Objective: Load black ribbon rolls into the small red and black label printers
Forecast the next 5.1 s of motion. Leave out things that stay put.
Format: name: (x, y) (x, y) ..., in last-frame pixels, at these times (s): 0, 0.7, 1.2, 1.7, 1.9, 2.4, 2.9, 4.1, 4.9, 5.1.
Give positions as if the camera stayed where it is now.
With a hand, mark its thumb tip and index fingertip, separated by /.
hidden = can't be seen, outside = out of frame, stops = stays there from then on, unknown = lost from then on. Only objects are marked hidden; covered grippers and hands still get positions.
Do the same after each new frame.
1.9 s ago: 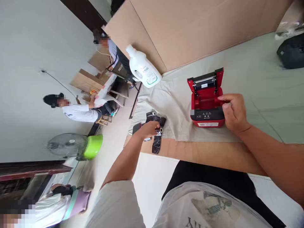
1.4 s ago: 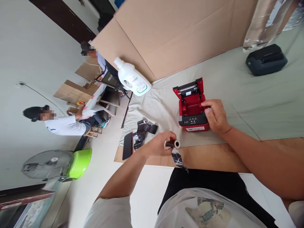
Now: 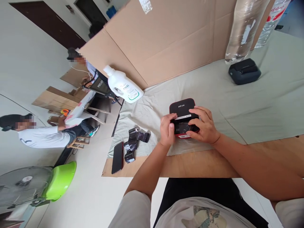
red label printer: (184, 119) (183, 119) (186, 118) (147, 98) (139, 100) stops
black label printer: (245, 72) (245, 72) (245, 72) (245, 72) (245, 72) (245, 72) (236, 72) (182, 120) (185, 128) (185, 131)
left hand: (172, 123)/(176, 113) (176, 131)/(175, 122) (182, 130)/(177, 117) (135, 100)/(140, 99) (129, 100)/(135, 100) (166, 114)/(165, 111) (179, 120)/(177, 119) (172, 115)/(181, 114) (173, 118)/(179, 123) (176, 120)/(176, 123)
right hand: (185, 133)/(188, 125) (186, 129)/(188, 118) (200, 110)/(196, 111) (184, 125)/(180, 119) (182, 126)/(180, 121) (184, 123)/(182, 121) (227, 82)/(249, 66) (186, 113)/(187, 105) (191, 108)/(195, 117) (187, 112)/(193, 120)

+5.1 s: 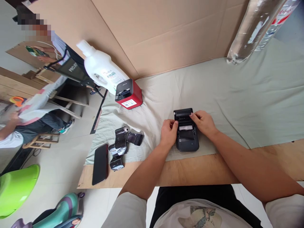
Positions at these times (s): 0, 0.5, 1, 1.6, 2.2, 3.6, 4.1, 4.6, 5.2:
black ribbon roll with pale pink wrap: (186, 128) (186, 128) (184, 125) (170, 139) (127, 160) (130, 158) stops
black ribbon roll: (136, 138) (136, 138) (136, 138) (136, 138) (136, 138) (187, 133) (187, 135) (187, 146) (187, 146)
left hand: (176, 120)/(176, 124) (178, 123)/(178, 122) (180, 126)/(179, 118) (167, 141)/(171, 136) (116, 159)/(125, 159) (195, 126)/(183, 125) (182, 129)/(181, 127) (164, 117)/(166, 115) (185, 131)/(180, 121)
right hand: (190, 112)/(195, 121) (187, 119)/(189, 114) (189, 124)/(185, 124) (191, 122)/(188, 116) (191, 119)/(187, 116) (196, 114)/(192, 114) (197, 112)/(193, 112) (200, 110)/(194, 110) (184, 125)/(187, 122)

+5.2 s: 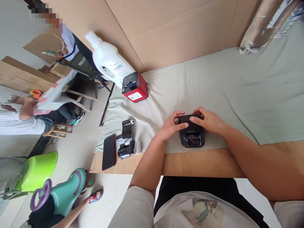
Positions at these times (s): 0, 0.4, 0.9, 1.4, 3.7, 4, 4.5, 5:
red label printer: (135, 87) (135, 87) (135, 87) (135, 87) (199, 116) (197, 115) (197, 114) (196, 112)
black label printer: (192, 131) (190, 129) (225, 89) (267, 58) (273, 58) stops
black ribbon roll: (192, 139) (190, 137) (228, 94) hidden hidden hidden hidden hidden
left hand: (190, 123)/(185, 114) (188, 122)/(183, 113) (188, 115)/(186, 116) (189, 117)/(187, 119) (203, 142)/(199, 129) (179, 120)/(175, 110) (186, 121)/(176, 99) (182, 113)/(182, 104)
right hand: (189, 118)/(192, 115) (187, 126)/(188, 115) (227, 77)/(227, 81) (276, 44)/(274, 46) (214, 94)/(197, 100) (203, 126)/(201, 117) (195, 135)/(200, 130) (198, 140)/(200, 126)

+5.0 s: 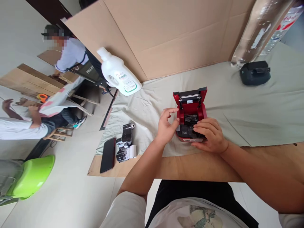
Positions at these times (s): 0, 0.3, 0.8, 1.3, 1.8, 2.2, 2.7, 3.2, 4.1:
red label printer: (191, 118) (198, 122) (190, 125) (186, 124) (187, 125) (189, 122) (194, 116) stops
black ribbon roll with white core: (191, 120) (195, 119) (184, 119) (136, 134) stops
black ribbon roll: (122, 155) (122, 155) (122, 155) (121, 153) (120, 150) (120, 155) (193, 120) (193, 121) (192, 123)
left hand: (178, 118)/(179, 111) (192, 119)/(194, 117) (188, 124)/(190, 116) (137, 135)/(139, 129) (119, 147)/(122, 140) (120, 160)/(121, 152) (192, 124)/(191, 117) (191, 120)/(190, 116) (172, 104)/(170, 88)
right hand: (192, 144)/(193, 131) (211, 129)/(208, 115) (210, 129)/(203, 118) (209, 129)/(201, 119) (208, 128)/(200, 119) (207, 127)/(199, 121) (205, 128)/(200, 117) (202, 128)/(196, 119) (191, 139)/(196, 135)

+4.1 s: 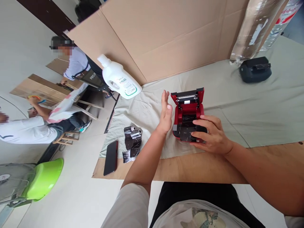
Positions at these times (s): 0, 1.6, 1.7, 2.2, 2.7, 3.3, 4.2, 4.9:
red label printer: (189, 118) (194, 121) (195, 121) (139, 96) (135, 98) stops
black label printer: (255, 70) (255, 70) (255, 70) (255, 70) (255, 70) (255, 70) (207, 90) (186, 119)
black ribbon roll: (190, 125) (194, 131) (194, 134) hidden hidden hidden hidden hidden
left hand: (168, 106)/(166, 91) (182, 134)/(181, 115) (182, 134)/(178, 114) (128, 96)/(133, 94) (124, 98)/(125, 97) (178, 117)/(180, 118) (183, 116)/(182, 113) (176, 112)/(182, 109)
right hand: (190, 141)/(194, 136) (210, 116)/(202, 112) (209, 117)/(202, 111) (194, 124)/(194, 113) (192, 126)/(192, 117) (205, 113)/(207, 105) (206, 97)/(213, 86) (187, 120)/(192, 104)

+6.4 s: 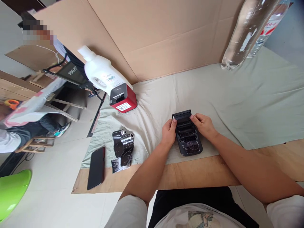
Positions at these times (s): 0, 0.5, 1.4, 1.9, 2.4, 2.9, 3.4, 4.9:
black ribbon roll with white core: (127, 138) (127, 138) (127, 138) (127, 138) (126, 141) (100, 123) (185, 131) (189, 146)
black ribbon roll: (188, 134) (188, 134) (188, 136) (159, 150) (131, 145) stops
left hand: (177, 118)/(177, 125) (184, 127)/(184, 126) (193, 138)/(187, 134) (163, 151)/(161, 146) (128, 141)/(130, 137) (105, 127)/(101, 118) (185, 135)/(185, 128) (183, 131)/(179, 128)
right hand: (190, 115)/(195, 124) (189, 118)/(192, 123) (188, 118)/(191, 123) (188, 117)/(191, 123) (188, 117)/(191, 123) (188, 118)/(190, 124) (188, 118)/(190, 123) (184, 125)/(189, 125)

